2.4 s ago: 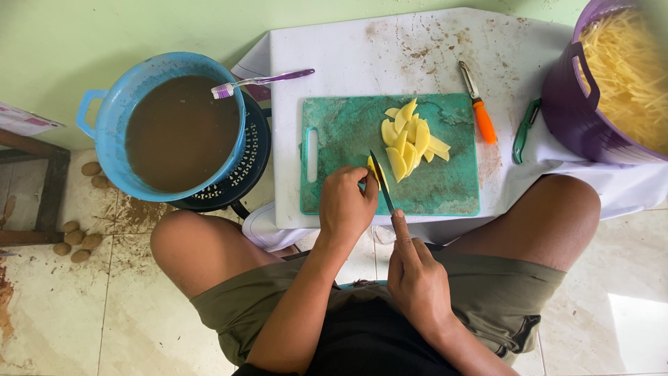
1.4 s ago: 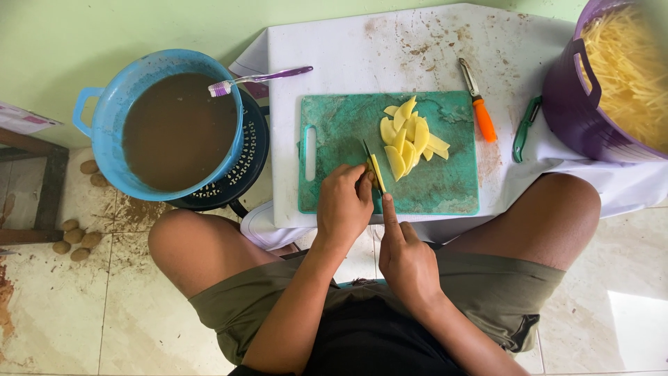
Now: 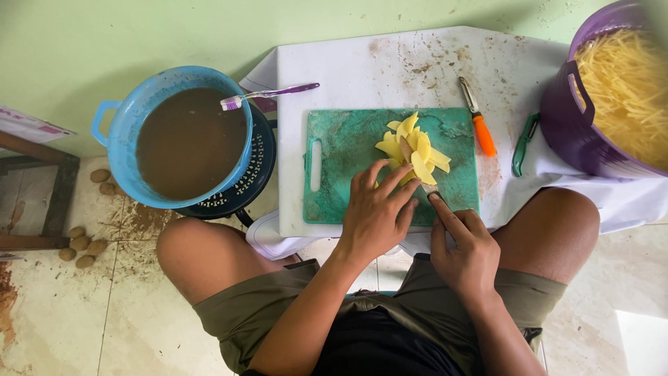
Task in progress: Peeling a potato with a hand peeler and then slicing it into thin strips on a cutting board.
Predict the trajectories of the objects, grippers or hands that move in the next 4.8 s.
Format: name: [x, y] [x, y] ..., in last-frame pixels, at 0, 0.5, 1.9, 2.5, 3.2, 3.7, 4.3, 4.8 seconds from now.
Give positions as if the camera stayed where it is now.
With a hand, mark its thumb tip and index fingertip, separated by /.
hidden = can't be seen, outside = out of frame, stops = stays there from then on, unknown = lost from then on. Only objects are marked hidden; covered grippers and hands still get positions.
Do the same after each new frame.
black-handled kitchen knife: [431, 192] [424, 198] [384, 215] [379, 218] [375, 214] [424, 215] [406, 214] [421, 206]
left hand: [414, 197]/[419, 181] [397, 203]/[422, 172] [362, 187]/[364, 203] [361, 188]/[365, 198] [359, 186]/[363, 200] [356, 187]/[360, 190] [355, 187]/[355, 182] [429, 208]/[418, 179]
right hand: [442, 219]/[432, 198] [436, 226]/[423, 205] [391, 253]/[393, 215] [393, 261]/[386, 225] [386, 252]/[381, 218] [429, 251]/[436, 218] [418, 243]/[413, 219] [431, 233]/[426, 217]

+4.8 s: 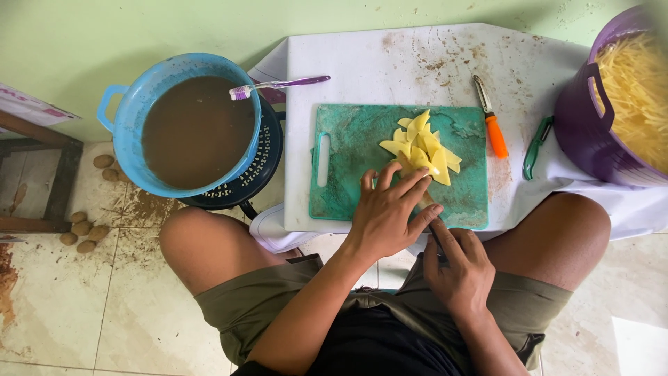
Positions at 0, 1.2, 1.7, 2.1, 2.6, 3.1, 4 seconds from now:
black-handled kitchen knife: [429, 206] [402, 218] [395, 219] [391, 220] [392, 218] [390, 207] [396, 218]
left hand: [439, 209]/[428, 178] [372, 189]/[371, 177] [368, 192]/[370, 182] [366, 191]/[370, 184] [366, 190]/[371, 185] [373, 190]/[372, 183] [362, 187]/[368, 189]
right hand: [438, 234]/[434, 217] [411, 247]/[410, 219] [402, 252]/[401, 219] [403, 255]/[396, 224] [403, 254]/[398, 223] [398, 241]/[391, 211] [409, 249]/[403, 220]

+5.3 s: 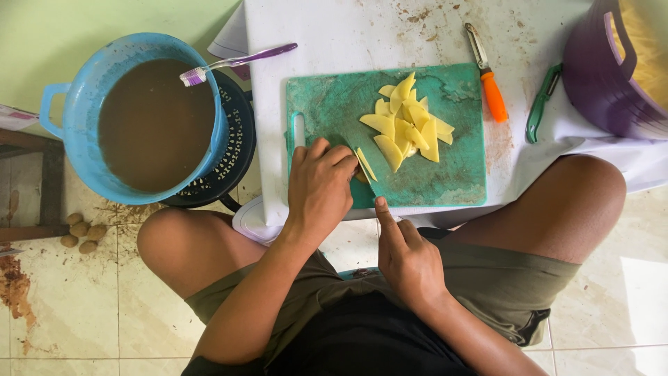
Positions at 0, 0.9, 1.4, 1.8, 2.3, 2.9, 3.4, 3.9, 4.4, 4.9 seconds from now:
black-handled kitchen knife: [377, 197] [381, 206] [377, 200] [391, 206] [380, 209] [377, 199] [385, 207] [378, 208] [383, 205] [377, 208]
right hand: [388, 232]/[382, 201] [395, 239]/[386, 211] [391, 234]/[382, 205] [401, 238]/[397, 210] [394, 242]/[385, 213] [389, 232]/[375, 202] [396, 239]/[392, 212] [390, 244]/[383, 213] [391, 238]/[388, 212] [392, 243]/[383, 214]

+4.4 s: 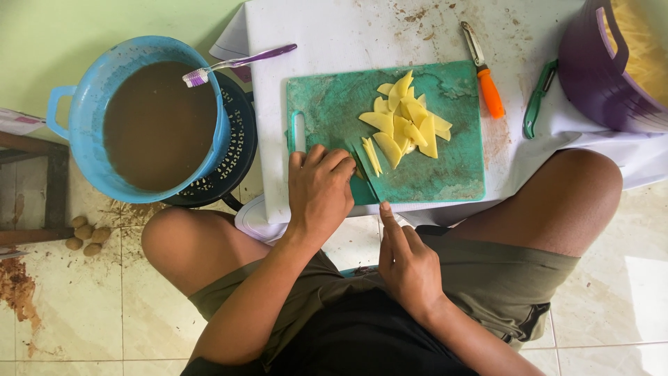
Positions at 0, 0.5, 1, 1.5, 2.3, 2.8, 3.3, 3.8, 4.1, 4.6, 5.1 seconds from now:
black-handled kitchen knife: [381, 201] [376, 204] [373, 195] [377, 206] [386, 206] [377, 206] [371, 198] [418, 187] [412, 188] [415, 205] [459, 200]
left hand: [339, 172]/[350, 172] [338, 174]/[348, 170] [342, 172]/[350, 171] [336, 174]/[348, 173] [341, 172]/[348, 172] [346, 170]/[347, 168] [343, 172]/[347, 169] [370, 176]/[374, 161] [396, 193]/[392, 165] [399, 199]/[393, 160] [363, 130]/[375, 115]
right hand: [390, 233]/[386, 207] [391, 238]/[382, 209] [388, 230]/[374, 199] [387, 237]/[383, 210] [398, 237]/[392, 210] [388, 239]/[383, 210] [386, 229]/[371, 201] [431, 214]/[412, 196] [425, 215]/[404, 198] [433, 230]/[418, 216] [470, 230]/[468, 209]

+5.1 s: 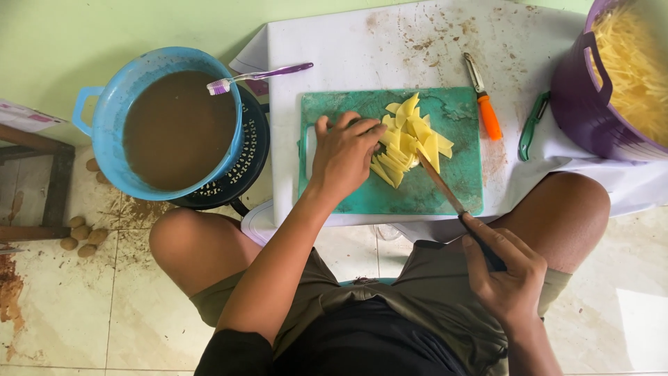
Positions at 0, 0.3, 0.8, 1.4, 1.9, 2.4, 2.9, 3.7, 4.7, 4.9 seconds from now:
black-handled kitchen knife: [459, 210] [451, 212] [401, 210] [394, 209] [381, 209] [376, 202] [385, 209] [390, 199] [373, 202] [384, 200]
thin potato slice: [384, 137] [383, 141] [338, 157] [356, 174] [360, 180] stops
left hand: [371, 143]/[383, 130] [371, 146]/[384, 134] [336, 162]/[338, 160] [353, 177]/[342, 179] [351, 182]/[351, 182] stops
right hand: [469, 238]/[468, 218] [459, 239]/[457, 220] [415, 237]/[411, 211] [405, 237]/[403, 208] [393, 239]/[387, 211] [387, 233]/[378, 206] [394, 240]/[390, 212] [400, 230]/[392, 202] [384, 234]/[379, 207] [393, 230]/[384, 202]

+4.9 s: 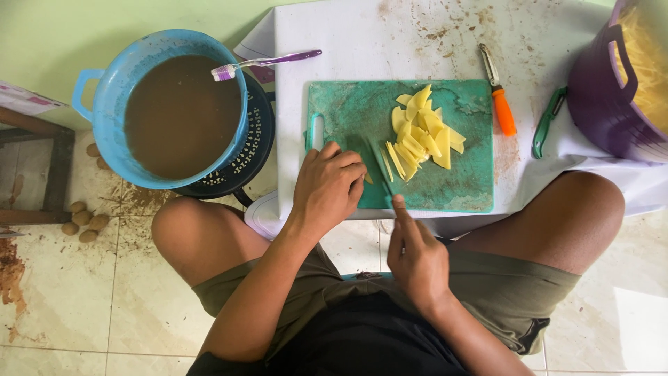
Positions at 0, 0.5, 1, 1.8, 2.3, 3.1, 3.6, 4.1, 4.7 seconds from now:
black-handled kitchen knife: [392, 195] [385, 204] [386, 195] [379, 196] [383, 203] [388, 200] [377, 199] [395, 206] [404, 199]
left hand: [360, 174]/[364, 175] [359, 176]/[363, 173] [359, 174]/[364, 174] [358, 175]/[356, 178] [359, 179]/[358, 174] [351, 177]/[354, 178] [350, 177]/[354, 172] [351, 175]/[355, 174] [325, 175]/[332, 171]
right hand: [400, 226]/[393, 197] [395, 236]/[386, 207] [395, 226]/[387, 197] [389, 229]/[386, 200] [393, 234]/[389, 205] [397, 230]/[390, 202] [386, 232]/[383, 204] [408, 238]/[403, 212] [417, 227]/[406, 205]

